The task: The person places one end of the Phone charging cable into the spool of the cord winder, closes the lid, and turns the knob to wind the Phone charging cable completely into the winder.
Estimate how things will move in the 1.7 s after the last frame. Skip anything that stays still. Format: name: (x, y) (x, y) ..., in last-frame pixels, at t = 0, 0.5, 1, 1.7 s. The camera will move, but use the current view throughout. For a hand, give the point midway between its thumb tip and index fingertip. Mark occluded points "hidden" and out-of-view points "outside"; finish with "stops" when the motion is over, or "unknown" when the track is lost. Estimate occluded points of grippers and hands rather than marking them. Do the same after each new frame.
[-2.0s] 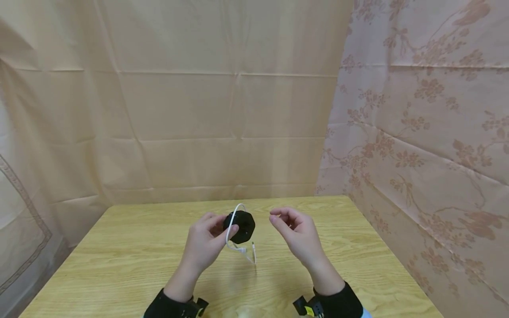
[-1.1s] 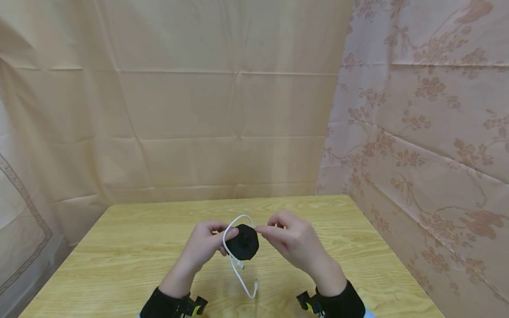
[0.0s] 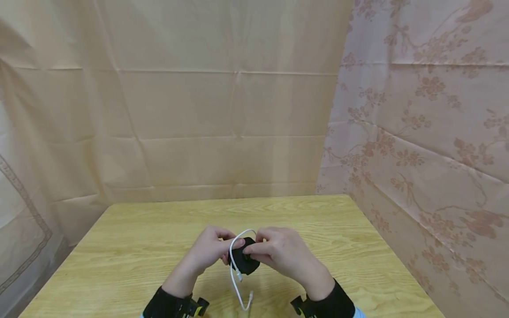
black cord winder: (244, 255) (247, 245) (245, 234) (244, 220)
white phone charging cable: (232, 262) (235, 253) (234, 245) (234, 222)
left hand: (244, 244) (245, 237) (242, 229) (240, 221)
right hand: (248, 255) (251, 247) (250, 238) (250, 225)

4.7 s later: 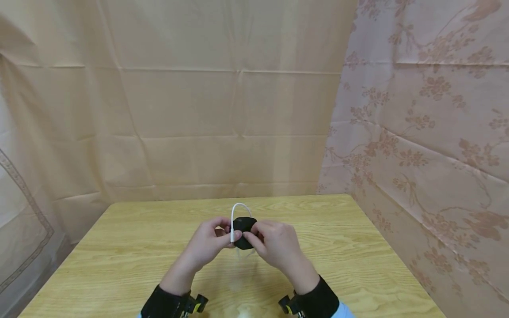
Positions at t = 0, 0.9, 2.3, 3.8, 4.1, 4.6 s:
black cord winder: (244, 233) (246, 219) (240, 226) (245, 234) (246, 230) (247, 227)
left hand: (241, 231) (242, 227) (233, 223) (241, 230) stops
right hand: (250, 237) (253, 225) (265, 217) (250, 237) (251, 235) (253, 233)

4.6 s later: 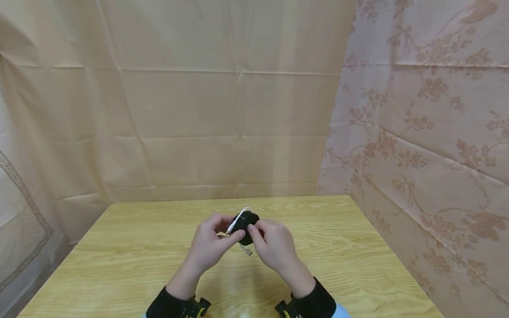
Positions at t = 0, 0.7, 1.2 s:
white phone charging cable: (237, 218) (251, 216) (240, 225)
right hand: (253, 233) (252, 229) (257, 220)

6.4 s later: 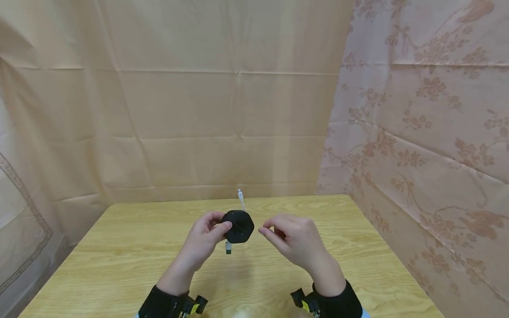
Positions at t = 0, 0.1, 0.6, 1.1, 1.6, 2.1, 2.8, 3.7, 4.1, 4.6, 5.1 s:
black cord winder: (238, 226) (237, 226) (235, 228) (239, 236) (241, 240) (242, 244) (242, 246) (236, 225) (241, 230) (238, 230) (237, 231)
white phone charging cable: (236, 223) (235, 224) (234, 226) (239, 234) (241, 238) (242, 243) (242, 245) (235, 222) (241, 229) (237, 229) (236, 230)
left hand: (230, 221) (230, 221) (229, 221) (236, 228) (240, 232) (242, 235) (242, 234) (228, 222) (236, 226) (233, 225) (232, 225)
right hand: (262, 231) (262, 232) (257, 233) (245, 239) (244, 243) (245, 248) (244, 249) (262, 223) (245, 233) (251, 231) (249, 233)

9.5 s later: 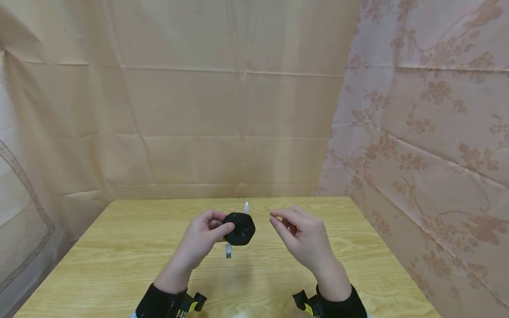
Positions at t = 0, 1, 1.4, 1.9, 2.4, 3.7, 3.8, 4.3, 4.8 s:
black cord winder: (239, 229) (241, 239) (242, 240) (243, 230) (239, 228) (237, 248) (237, 251) (237, 262) (236, 270)
white phone charging cable: (238, 230) (241, 241) (242, 242) (243, 232) (239, 229) (235, 250) (235, 253) (236, 265) (235, 271)
left hand: (233, 223) (238, 231) (240, 231) (238, 222) (234, 219) (234, 241) (234, 244) (233, 256) (237, 259)
right hand: (270, 218) (246, 242) (244, 242) (244, 230) (250, 225) (261, 238) (261, 244) (260, 253) (262, 251)

